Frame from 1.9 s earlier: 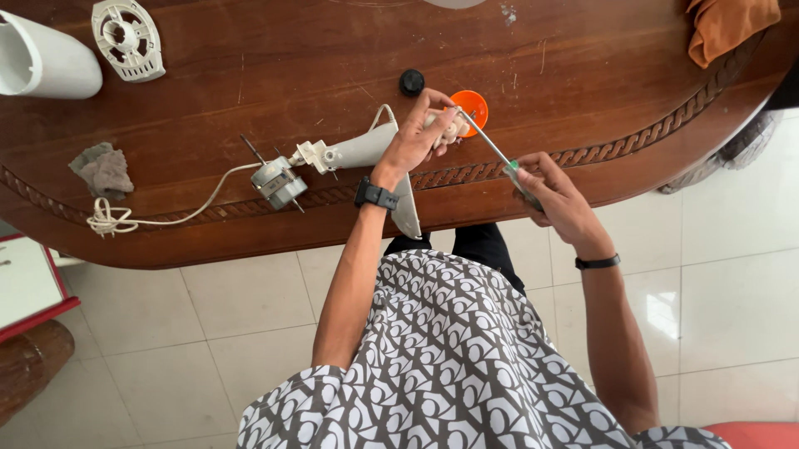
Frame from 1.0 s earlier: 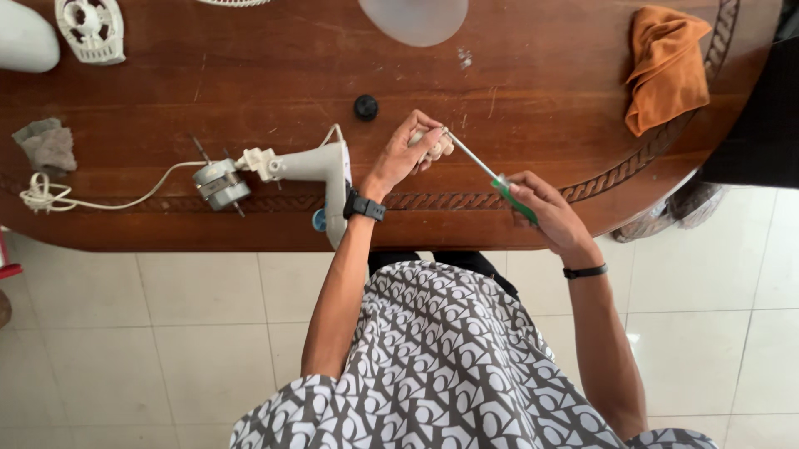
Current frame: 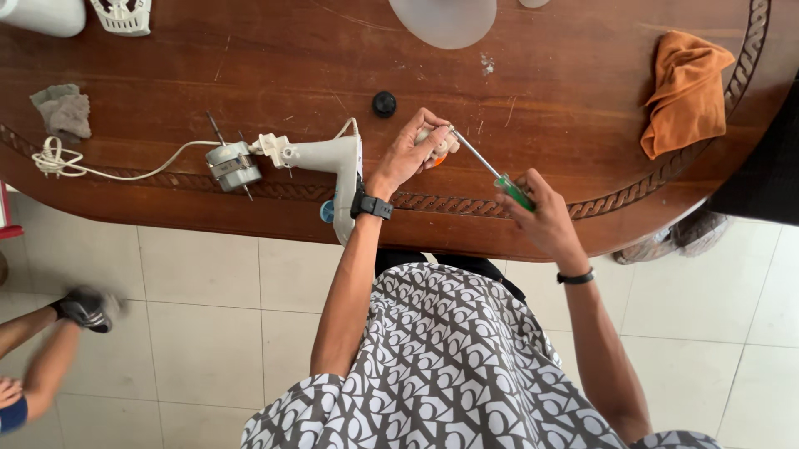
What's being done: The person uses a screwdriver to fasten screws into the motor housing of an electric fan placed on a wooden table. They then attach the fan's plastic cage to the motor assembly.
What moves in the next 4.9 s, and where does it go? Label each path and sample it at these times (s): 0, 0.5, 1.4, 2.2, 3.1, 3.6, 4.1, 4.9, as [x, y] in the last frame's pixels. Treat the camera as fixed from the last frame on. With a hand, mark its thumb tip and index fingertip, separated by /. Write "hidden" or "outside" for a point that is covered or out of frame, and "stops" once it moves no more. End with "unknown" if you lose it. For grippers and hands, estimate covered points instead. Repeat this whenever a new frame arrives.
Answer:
green-handled screwdriver: [498, 177] [495, 178] [462, 173] [435, 172] [429, 178] [442, 177] [455, 172] [482, 169]
cream plastic fan gearbox: [438, 142] [432, 144] [404, 136] [375, 133] [377, 136] [387, 135] [399, 135] [421, 147]
left hand: [442, 132]/[444, 132] [437, 133]/[438, 135] [408, 123]/[412, 125] [380, 125]/[385, 120] [380, 122]/[386, 125] [388, 119]/[398, 122] [401, 119]/[408, 122] [421, 133]/[427, 135]
right hand: [503, 198]/[517, 197] [511, 194]/[511, 194] [474, 192]/[478, 199] [440, 203]/[459, 183] [431, 201]/[446, 184] [449, 192]/[454, 199] [468, 195]/[470, 192] [499, 178]/[503, 172]

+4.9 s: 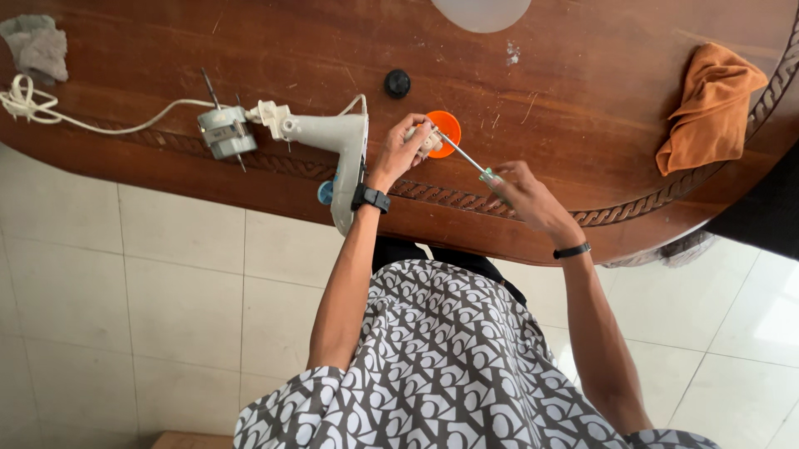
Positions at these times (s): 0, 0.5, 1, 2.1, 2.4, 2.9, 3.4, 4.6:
green-handled screwdriver: [482, 171] [482, 173] [482, 174] [487, 176] [496, 165] [474, 127] [479, 125] [396, 145]
cream plastic fan gearbox: [424, 138] [429, 137] [429, 137] [435, 143] [434, 144] [439, 148] [440, 145] [365, 149]
left hand: [426, 124]/[432, 127] [431, 122]/[436, 125] [433, 123]/[437, 126] [437, 130]/[440, 132] [437, 131]/[437, 133] [445, 137]/[446, 136] [437, 134]/[443, 135] [349, 149]/[358, 136]
right hand: [497, 183]/[502, 177] [491, 187]/[487, 190] [487, 186]/[483, 182] [489, 188]/[498, 181] [492, 180]/[495, 183] [457, 137]/[459, 143] [464, 145]/[465, 142] [367, 152]/[375, 156]

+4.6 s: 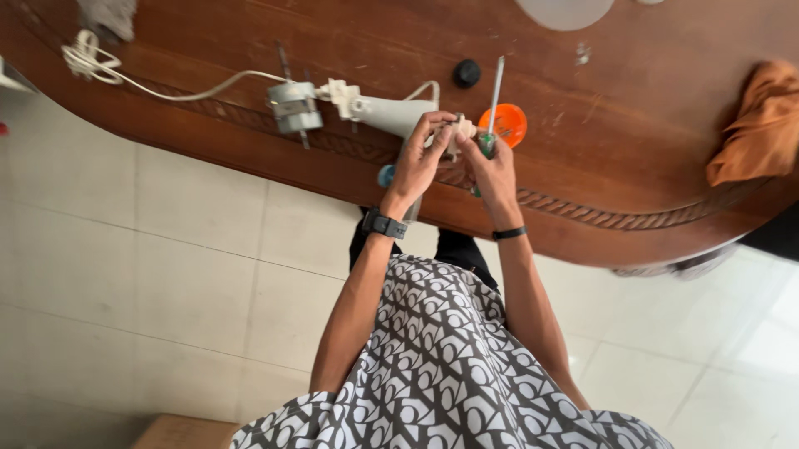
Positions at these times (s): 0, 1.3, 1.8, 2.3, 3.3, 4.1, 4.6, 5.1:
green-handled screwdriver: [489, 132] [351, 143] [330, 134] [274, 104] [310, 155] [309, 131] [302, 116] [279, 105]
cream plastic fan gearbox: [459, 132] [330, 151] [295, 134] [256, 104] [296, 144] [294, 120] [277, 110] [253, 103]
left hand: [449, 129]/[454, 118] [319, 171]/[307, 146] [267, 136]/[287, 116] [236, 97]/[258, 100] [270, 119]/[250, 60] [253, 101]/[247, 70] [253, 97]/[263, 93] [251, 104]/[263, 100]
right hand: [461, 136]/[464, 141] [357, 140]/[335, 148] [328, 127]/[321, 154] [266, 93]/[263, 106] [307, 150]/[301, 152] [302, 122]/[297, 118] [271, 111]/[295, 104] [237, 105]/[276, 98]

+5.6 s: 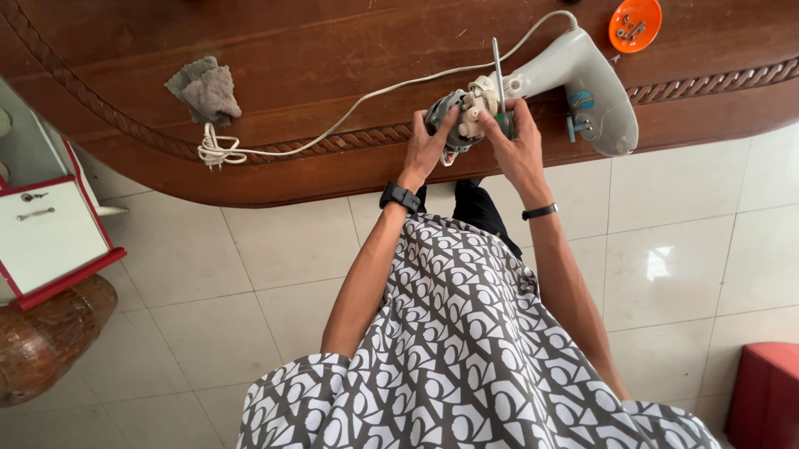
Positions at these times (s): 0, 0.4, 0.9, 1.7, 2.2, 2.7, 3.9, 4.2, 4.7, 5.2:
green-handled screwdriver: [502, 107] [507, 114] [509, 114] [493, 116] [490, 115] [494, 118] [657, 38] stops
cream plastic fan gearbox: [473, 116] [471, 116] [468, 118] [467, 120] [466, 116] [469, 118] [458, 123] [464, 124] [470, 123] [471, 123]
left hand: [451, 115]/[437, 118] [450, 114]/[434, 108] [448, 113]/[438, 98] [444, 114]/[435, 102] [442, 121]/[435, 101] [447, 122]/[436, 102] [444, 120]/[432, 115] [449, 121]/[440, 117] stops
right hand: [482, 115]/[495, 116] [480, 110]/[493, 124] [477, 108]/[498, 117] [465, 135]/[485, 106] [462, 129]/[487, 104] [466, 131]/[491, 107] [643, 44]/[648, 43] [641, 40]/[649, 35] [633, 47]/[652, 39] [636, 47]/[649, 45]

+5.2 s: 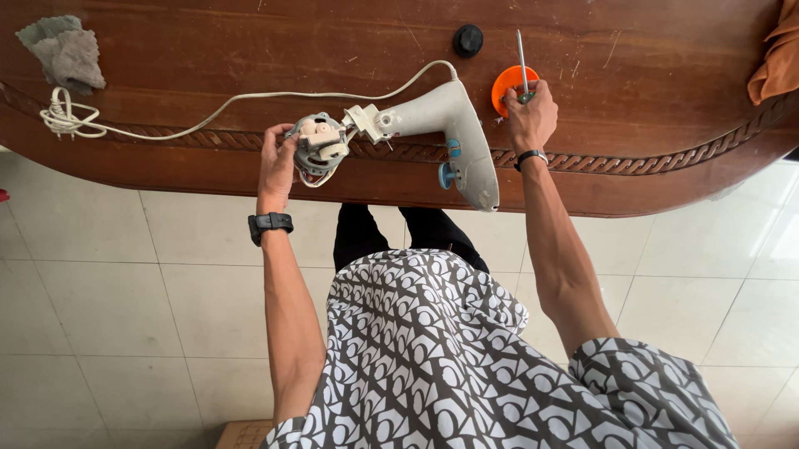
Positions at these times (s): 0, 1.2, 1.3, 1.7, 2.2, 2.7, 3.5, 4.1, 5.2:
green-handled screwdriver: [526, 85] [362, 131] [319, 143] [304, 184] [319, 197] [323, 182] [329, 187] [304, 179] [287, 178]
cream plastic fan gearbox: [322, 140] [307, 128] [300, 124] [277, 161] [285, 174] [294, 170] [309, 168] [298, 170] [297, 168]
white fan stand with metal motor and cord: [387, 121] [349, 113] [345, 109] [323, 120] [320, 111] [320, 111] [328, 122] stops
left hand: [297, 134]/[294, 128] [270, 127]/[280, 107] [266, 125]/[278, 106] [263, 157]/[262, 125] [272, 166]/[258, 116] [279, 165]/[256, 118] [296, 178]/[303, 170] [300, 182]/[297, 167] [308, 179]/[306, 166]
right hand: [510, 92]/[524, 92] [332, 128]/[334, 128] [287, 142]/[290, 141] [276, 173]/[284, 173] [296, 186]/[299, 185] [297, 181]/[302, 180] [304, 186]/[307, 183] [299, 187]/[297, 176] [299, 176]/[289, 167]

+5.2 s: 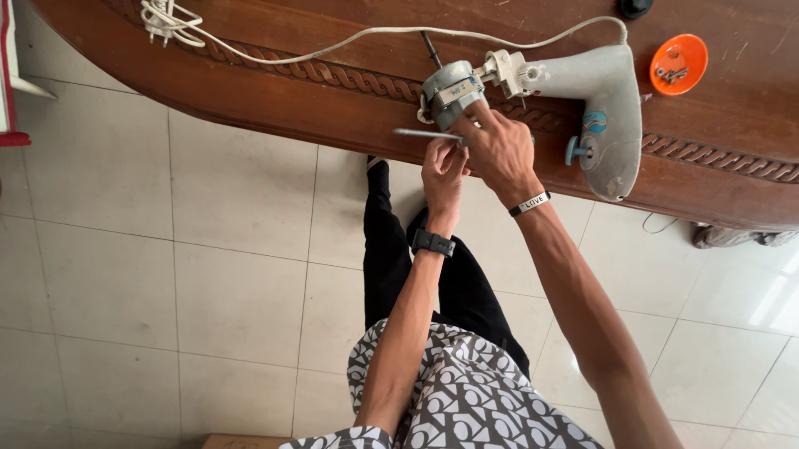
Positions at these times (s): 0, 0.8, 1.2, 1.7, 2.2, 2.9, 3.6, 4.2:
green-handled screwdriver: [449, 137] [479, 134] [475, 133] [470, 132] [470, 123] [466, 136] [482, 123] [461, 126]
left hand: [467, 145]/[459, 133] [457, 155]/[438, 133] [459, 161]/[436, 131] [451, 156]/[437, 131] [456, 144]/[415, 108] [450, 144]/[423, 102] [452, 139]/[418, 83] [453, 138]/[420, 77]
right hand: [462, 139]/[461, 124] [455, 142]/[477, 143] [453, 141]/[476, 140] [453, 138]/[477, 137] [453, 136]/[475, 136] [454, 141]/[468, 136] [465, 133]/[475, 126] [456, 135]/[467, 130]

